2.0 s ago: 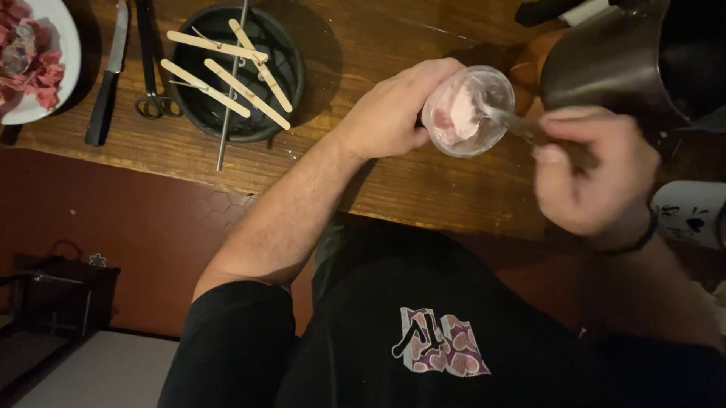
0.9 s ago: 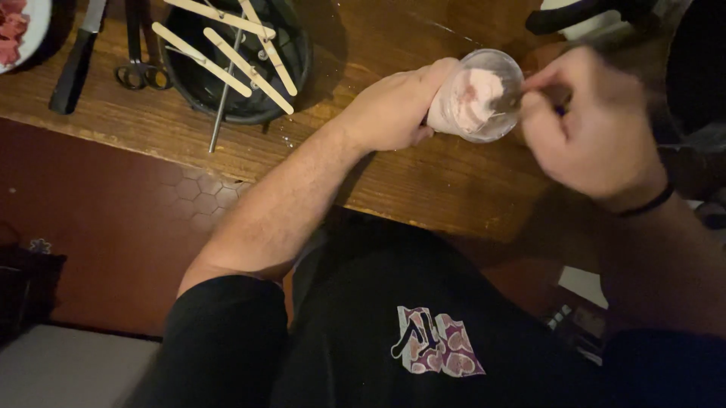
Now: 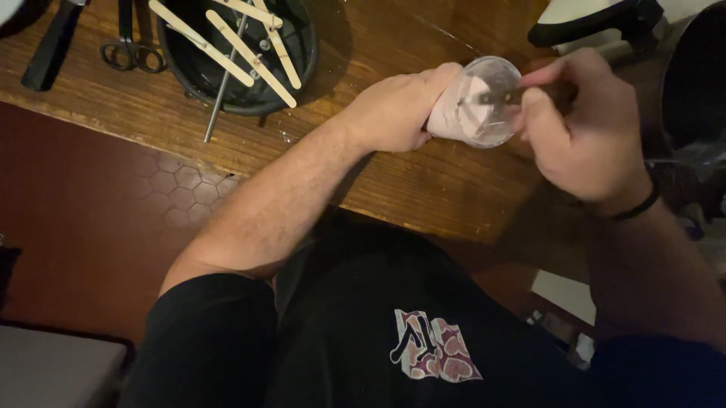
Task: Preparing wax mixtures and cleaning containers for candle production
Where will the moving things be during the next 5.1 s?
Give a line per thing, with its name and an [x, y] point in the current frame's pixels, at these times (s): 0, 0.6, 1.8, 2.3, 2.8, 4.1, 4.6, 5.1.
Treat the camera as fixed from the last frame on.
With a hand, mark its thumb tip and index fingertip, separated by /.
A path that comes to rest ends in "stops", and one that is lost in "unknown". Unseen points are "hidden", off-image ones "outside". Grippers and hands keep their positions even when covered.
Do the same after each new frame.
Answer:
clear plastic cup of pink wax: [479, 103] [478, 103] [474, 105] [474, 108] [505, 73] [478, 91] [480, 99] [483, 92]
wooden-handled utensil: [504, 99] [508, 112] [492, 111] [498, 95] [574, 82] [550, 115] [521, 115] [520, 106]
left hand: [432, 134]/[455, 87] [429, 135]/[453, 85] [429, 134]/[451, 89] [431, 131]/[455, 90] [458, 100]/[475, 22] [405, 22]/[464, 61] [409, 20]/[462, 69] [414, 18]/[461, 64]
right hand: [536, 87]/[532, 84] [525, 108]/[521, 100] [507, 114]/[505, 102] [510, 97]/[511, 90] [626, 79]/[637, 70] [603, 124]/[596, 113] [553, 187]/[555, 132] [557, 116]/[560, 132]

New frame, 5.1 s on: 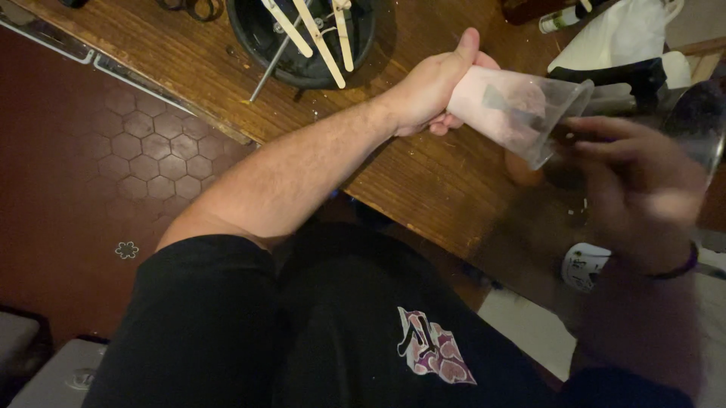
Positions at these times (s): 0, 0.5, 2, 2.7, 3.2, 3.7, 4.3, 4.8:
clear plastic cup of pink wax: [516, 111] [519, 111] [539, 127] [542, 119] [532, 107] [522, 111] [522, 109] [505, 91]
wooden-handled utensil: [550, 128] [563, 135] [593, 153] [588, 153] [594, 137] [585, 143] [555, 157] [530, 150]
left hand: [473, 30]/[498, 82] [477, 34]/[499, 86] [491, 144]/[530, 77] [494, 138]/[529, 64] [485, 130]/[517, 52] [476, 112]/[517, 51] [463, 112]/[508, 51] [474, 89]/[489, 36]
right hand: [581, 143]/[581, 157] [599, 157]/[573, 133] [628, 161]/[641, 172] [618, 161]/[625, 182] [647, 147]/[638, 169] [619, 154]/[616, 178] [584, 175]/[582, 187] [536, 185]/[546, 155]

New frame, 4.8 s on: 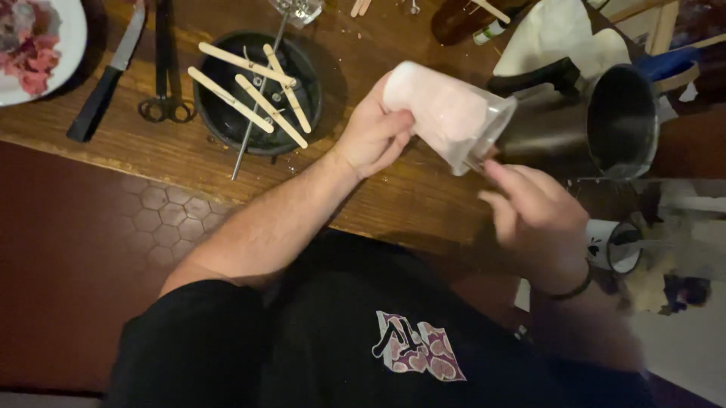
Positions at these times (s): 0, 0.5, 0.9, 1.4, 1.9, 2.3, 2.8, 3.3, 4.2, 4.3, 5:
clear plastic cup of pink wax: [446, 114] [406, 112] [411, 119] [407, 116] [408, 106] [414, 102] [414, 98] stops
wooden-handled utensil: [475, 162] [423, 148] [443, 136] [433, 135] [434, 128] [449, 111] [444, 110] [440, 116] [438, 103] [444, 99] [444, 97]
left hand: [418, 121]/[420, 73] [349, 87]/[414, 83] [353, 86]/[417, 90] [350, 82]/[415, 88] [354, 73]/[415, 76] [364, 70]/[419, 70] [364, 67]/[412, 66] [365, 65]/[407, 62] stops
right hand: [490, 190]/[488, 164] [442, 176]/[435, 159] [474, 167]/[455, 135] [456, 163]/[444, 137] [455, 149]/[445, 129] [470, 132]/[461, 109] [469, 122]/[452, 104] [462, 128]/[446, 112] [462, 116]/[445, 105] [464, 115]/[452, 106] [467, 112]/[452, 95]

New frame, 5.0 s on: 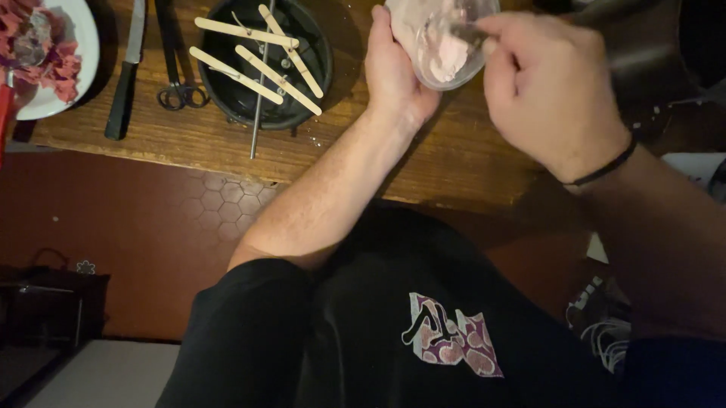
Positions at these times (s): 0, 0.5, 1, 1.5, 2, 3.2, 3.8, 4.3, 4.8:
clear plastic cup of pink wax: [444, 35] [443, 34] [445, 35] [450, 39] [463, 33] [494, 46] [499, 47] [485, 45] [468, 48]
wooden-handled utensil: [467, 32] [474, 24] [471, 39] [475, 45] [512, 32] [556, 28] [562, 35] [552, 44] [509, 54]
left hand: [381, 9]/outside [381, 6]/outside outside/[415, 3] [392, 9]/[429, 1] [417, 8]/[426, 10] [431, 40]/[463, 39] [429, 36]/[476, 52] [415, 39]/[456, 41] [410, 44]/[439, 56]
right hand: [498, 46]/[477, 27] [499, 38]/[482, 18] [497, 53]/[476, 32] [500, 56]/[483, 44] [542, 33]/[516, 27] outside/[603, 9] outside/[599, 12] [610, 2]/[582, 27] [544, 21]/[547, 33]

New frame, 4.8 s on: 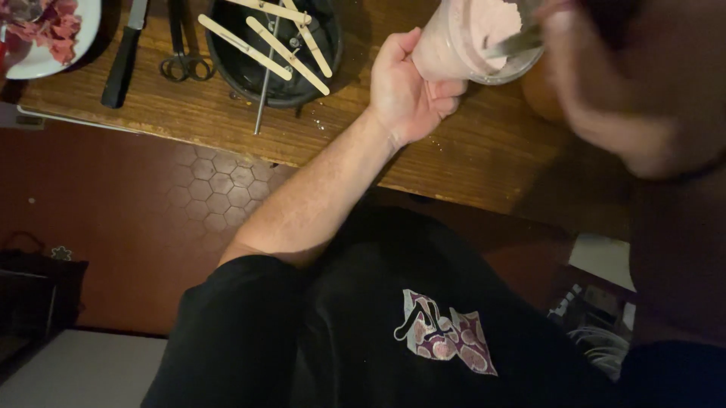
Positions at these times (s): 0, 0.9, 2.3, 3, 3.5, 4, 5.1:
clear plastic cup of pink wax: [476, 40] [513, 83] hidden [482, 88] stops
wooden-handled utensil: [522, 42] [544, 109] stops
yellow cloth rag: hidden hidden hidden outside outside [627, 326] [602, 317]
left hand: [420, 33]/[448, 46] [504, 216]/[508, 158] [343, 320]/[344, 305] outside/[397, 381] [589, 385]/[584, 361] [659, 334]/[641, 301] [674, 377]/[701, 336]
right hand: [559, 9]/[559, 22] [486, 95]/[530, 65] [286, 293]/[254, 289] [551, 283]/[550, 270] outside [701, 388]/[716, 345] [617, 346]/[608, 340]

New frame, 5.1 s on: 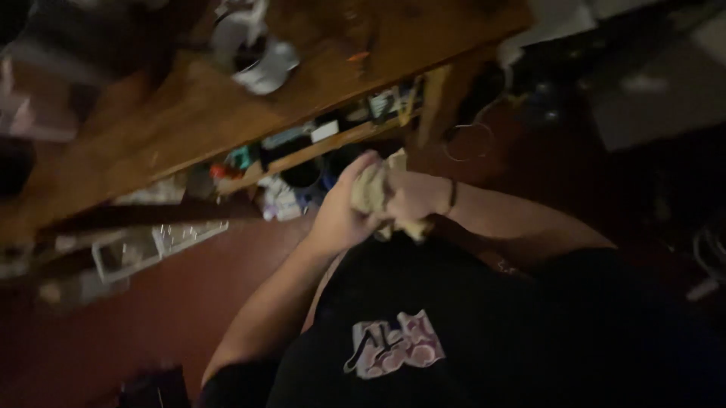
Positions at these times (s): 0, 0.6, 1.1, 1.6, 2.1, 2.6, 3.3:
yellow cloth rag: [383, 195] [303, 192] [226, 136] [226, 152] stops
black digital probe thermometer: [187, 43] [187, 43] [187, 43] [187, 43] [187, 43] [188, 35] [174, 34]
left hand: [396, 211]/[370, 150] [252, 191]/[246, 174] [165, 109]/[161, 97] outside [146, 45]/[150, 18] [160, 35]/[164, 26] [143, 32]/[153, 22]
right hand: [362, 214]/[366, 214] [262, 195]/[284, 200] [263, 82]/[257, 85] outside [281, 18]/outside [271, 36]/[266, 12] [272, 16]/[271, 17]

